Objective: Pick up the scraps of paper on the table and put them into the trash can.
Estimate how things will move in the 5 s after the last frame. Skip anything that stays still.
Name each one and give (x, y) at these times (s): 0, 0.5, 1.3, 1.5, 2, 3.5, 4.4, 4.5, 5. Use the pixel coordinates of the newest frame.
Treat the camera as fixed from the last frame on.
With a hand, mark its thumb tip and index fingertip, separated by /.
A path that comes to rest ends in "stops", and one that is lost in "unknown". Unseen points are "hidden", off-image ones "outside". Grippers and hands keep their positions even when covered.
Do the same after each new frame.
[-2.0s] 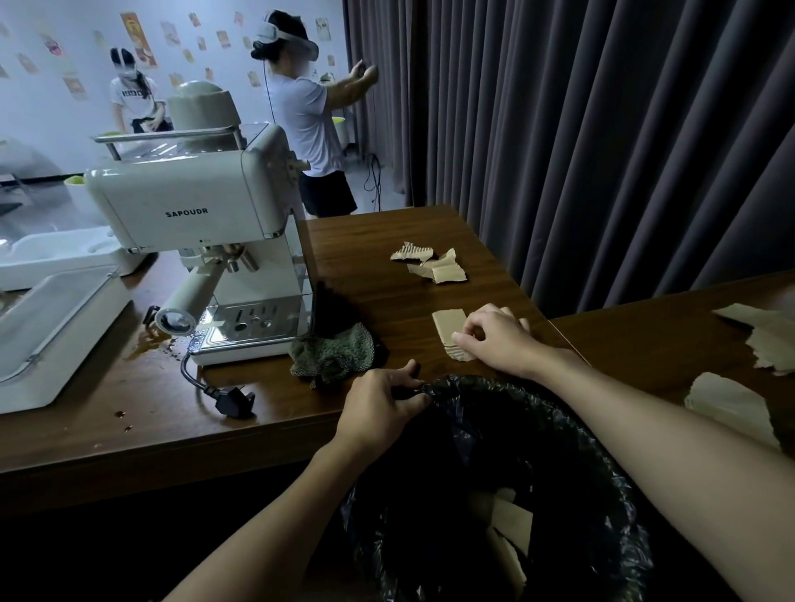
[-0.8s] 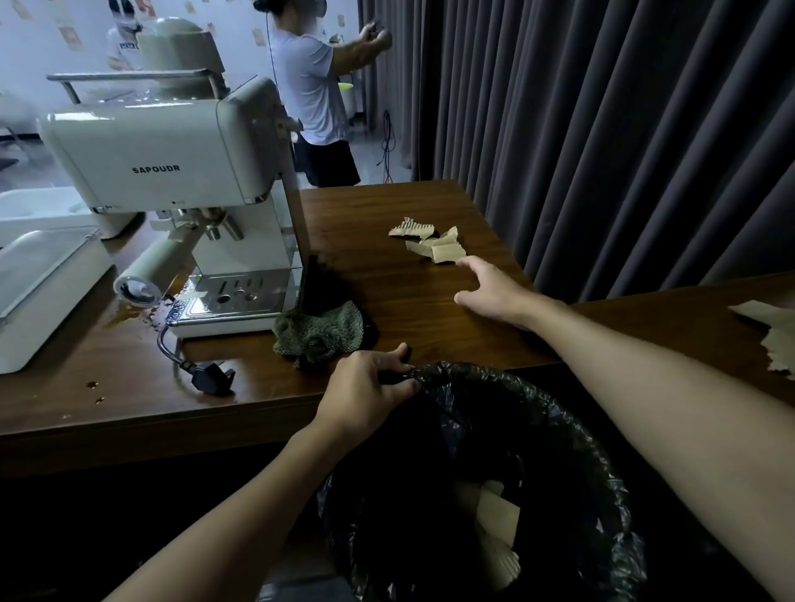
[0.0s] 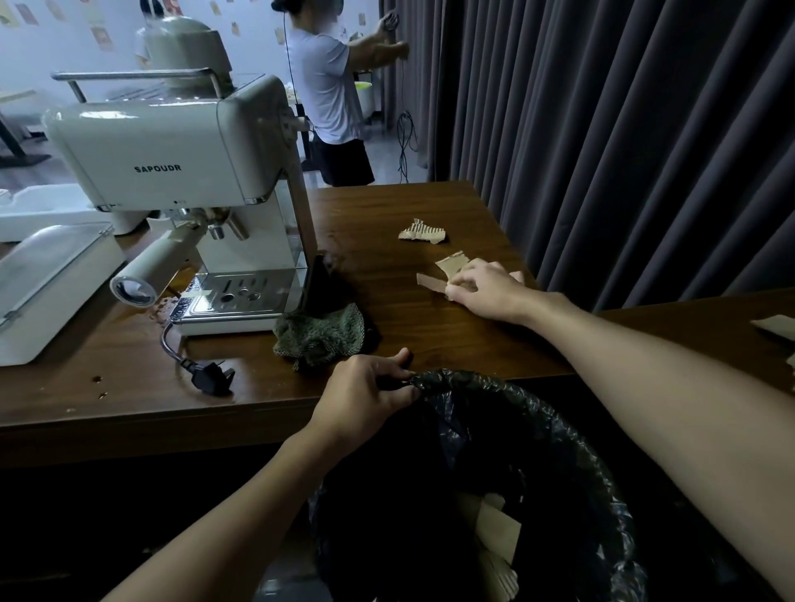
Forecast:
trash can with black liner: (475, 506) (471, 513) (466, 516) (467, 513) (470, 511) (468, 516) (465, 491) (465, 496) (466, 499)
angular cardboard scrap: (447, 287) (470, 327) hidden hidden hidden hidden hidden hidden hidden
small cardboard scrap: (453, 263) (453, 263) (453, 263) (460, 278) (452, 308) hidden hidden hidden hidden
ribbed triangular cardboard scrap: (422, 232) (422, 232) (422, 232) (422, 232) (422, 232) (422, 232) (421, 228) (418, 234) (421, 253)
right hand: (446, 287)/(446, 286) (469, 322)/(466, 297) (477, 314)/(467, 311) (468, 314)/(465, 281) (469, 302)/(458, 293) (468, 316)/(459, 309) (429, 258)/(434, 239) (428, 261)/(434, 247) (420, 261)/(425, 258)

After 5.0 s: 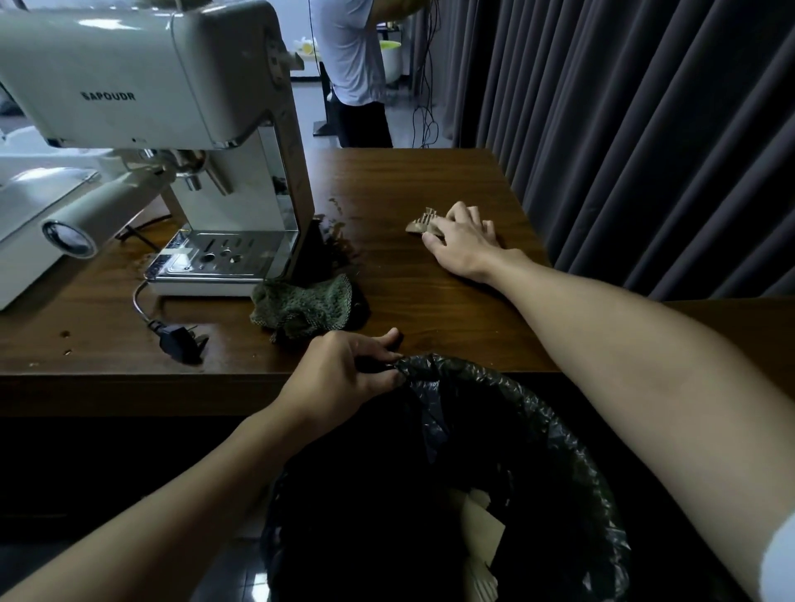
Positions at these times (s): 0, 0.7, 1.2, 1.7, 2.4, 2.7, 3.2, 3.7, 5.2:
trash can with black liner: (445, 496) (448, 528) outside outside outside outside outside outside outside
ribbed triangular cardboard scrap: (426, 223) (492, 330) hidden hidden hidden hidden hidden hidden hidden
oblong cardboard scrap with pale end: hidden (793, 473) (793, 473) (793, 473) (793, 473) (793, 473) outside outside outside
left hand: (397, 376)/(398, 351) (400, 377)/(402, 356) (513, 453)/(506, 454) outside (633, 592)/(670, 558) (618, 513)/(664, 440) (626, 495)/(665, 448) (642, 496)/(666, 487) (663, 537)/(695, 530)
right hand: (423, 232)/(431, 230) (488, 329)/(495, 306) (697, 586)/(708, 520) outside outside outside outside/(793, 555) outside outside

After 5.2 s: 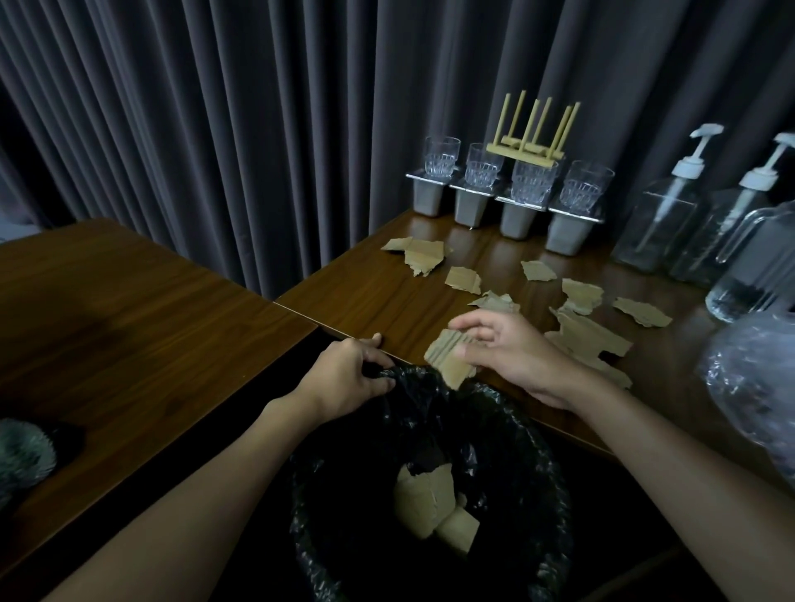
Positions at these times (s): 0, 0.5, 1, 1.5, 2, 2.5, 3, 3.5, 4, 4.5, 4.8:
trash can with black liner: (430, 494) (423, 489) (419, 483) (417, 480) (417, 485) (417, 479) (415, 478) (416, 484) (416, 483) (413, 468) (412, 468)
pale ragged cardboard scrap: (496, 303) (497, 297) (487, 291) (471, 324) (451, 329) hidden hidden hidden hidden hidden hidden
small squarish cardboard scrap: (463, 279) (463, 279) (463, 279) (463, 279) (463, 279) (463, 280) (456, 316) (471, 339) hidden hidden hidden
right hand: (455, 349)/(447, 325) (475, 336)/(479, 304) (496, 311)/(491, 284) (477, 313)/(471, 311) (456, 331)/(449, 303) (462, 308)/(469, 277) (460, 305)/(454, 305) (458, 322)/(454, 308) (437, 310)/(429, 298) (420, 273)/(426, 245) (415, 268)/(420, 255)

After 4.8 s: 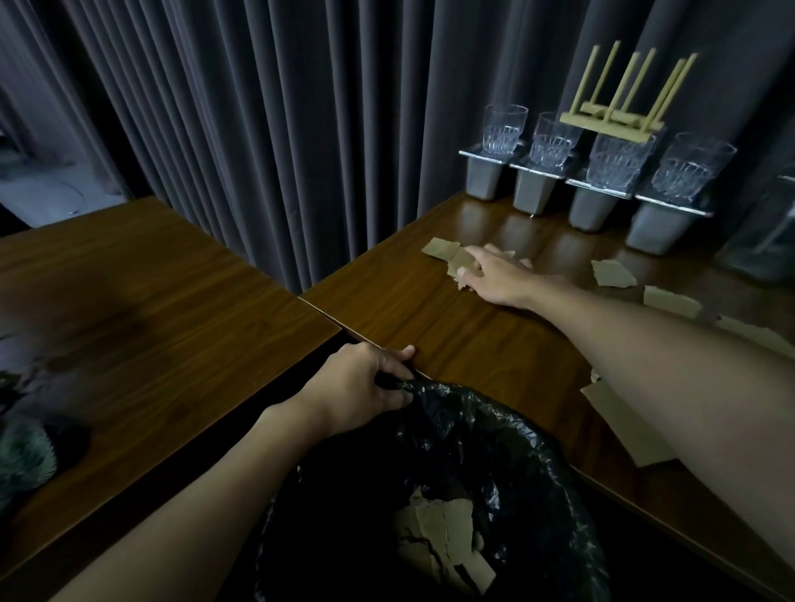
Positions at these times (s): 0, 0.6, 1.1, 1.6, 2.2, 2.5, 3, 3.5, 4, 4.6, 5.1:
trash can with black liner: (431, 509) (432, 533) (458, 555) (502, 588) outside outside outside outside (521, 601) (517, 598) (512, 595)
large notched cardboard scrap: (457, 261) (484, 340) (515, 337) outside outside outside outside hidden hidden hidden hidden
large creased cardboard scrap: (631, 425) (631, 425) (631, 425) (631, 425) (629, 406) (632, 407) (614, 440) outside outside outside hidden
large jagged cardboard scrap: (689, 374) (689, 374) (689, 374) (689, 374) (689, 374) (689, 374) (689, 374) (659, 393) (638, 407) (664, 397) outside
left hand: (409, 396)/(423, 379) (409, 399)/(421, 380) (420, 415)/(431, 401) (470, 430)/(475, 426) (501, 446)/(506, 444) (496, 446)/(499, 442) (492, 440)/(494, 441) stops
right hand: (458, 265)/(466, 248) (488, 329)/(499, 339) (535, 324)/(532, 314) (653, 427)/(632, 409) (644, 436)/(669, 426) (700, 425)/(702, 395) (679, 436)/(670, 412) (674, 410)/(672, 376) (642, 418)/(651, 394) (704, 391)/(699, 384) (641, 385)/(626, 370)

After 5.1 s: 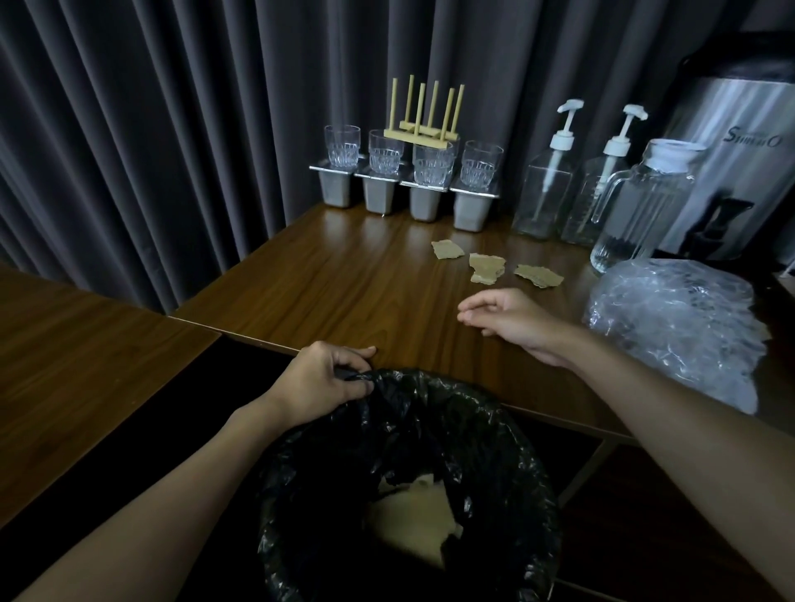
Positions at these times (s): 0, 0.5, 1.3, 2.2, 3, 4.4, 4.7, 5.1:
trash can with black liner: (407, 496) (390, 473) (397, 492) (420, 497) (411, 489) stops
large jagged cardboard scrap: (414, 521) (416, 492) (411, 503) hidden hidden hidden hidden hidden
small cardboard scrap: (447, 249) (445, 247) (410, 304) (415, 517) (415, 509) stops
small ragged cardboard scrap: (487, 268) (487, 268) (487, 268) (487, 268) (453, 292) (430, 538) stops
right hand: (463, 315)/(455, 309) (439, 276)/(444, 248) (417, 310)/(415, 312) (460, 309)/(457, 293) (467, 292)/(462, 294) (466, 311)/(458, 301) (515, 293)/(524, 267) (515, 291)/(527, 269)

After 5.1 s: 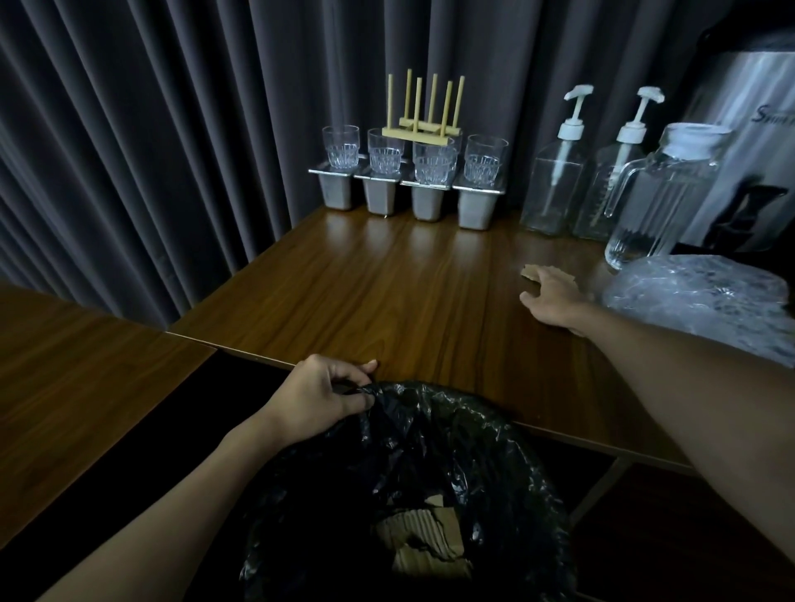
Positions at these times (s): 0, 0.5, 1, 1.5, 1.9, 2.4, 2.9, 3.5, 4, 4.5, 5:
trash can with black liner: (407, 509) (406, 511) (413, 524) (455, 533) (558, 561) (563, 573) (511, 550) (498, 561) (512, 589) (543, 565) (567, 546)
elongated cardboard scrap: (543, 273) (503, 304) (497, 334) (493, 589) outside outside outside hidden hidden hidden hidden
crumpled clear plastic wrap: (702, 302) (702, 302) (702, 302) (702, 302) (695, 344) (638, 342) (655, 314) (528, 502) (543, 521) (556, 503) (573, 546)
cardboard scrap with torn surface: hidden hidden hidden outside outside outside outside outside (592, 360) (628, 417) (614, 411)
left hand: (371, 401)/(374, 396) (370, 400)/(372, 395) (370, 403)/(368, 404) (397, 404)/(397, 410) (477, 418)/(472, 428) (473, 431)/(473, 440) (431, 409)/(420, 420) (429, 403)/(412, 406) (431, 410)/(418, 414) (442, 405)/(430, 409) (455, 394)/(441, 406)
right hand: (522, 293)/(535, 268) (504, 296)/(491, 288) (494, 332)/(498, 300) (583, 326)/(581, 288) (683, 374)/(704, 287) (648, 383)/(654, 346) (699, 353)/(718, 274) outside/(509, 502) (606, 418)/(582, 372) (636, 476)/(628, 479) (573, 585)/(547, 548)

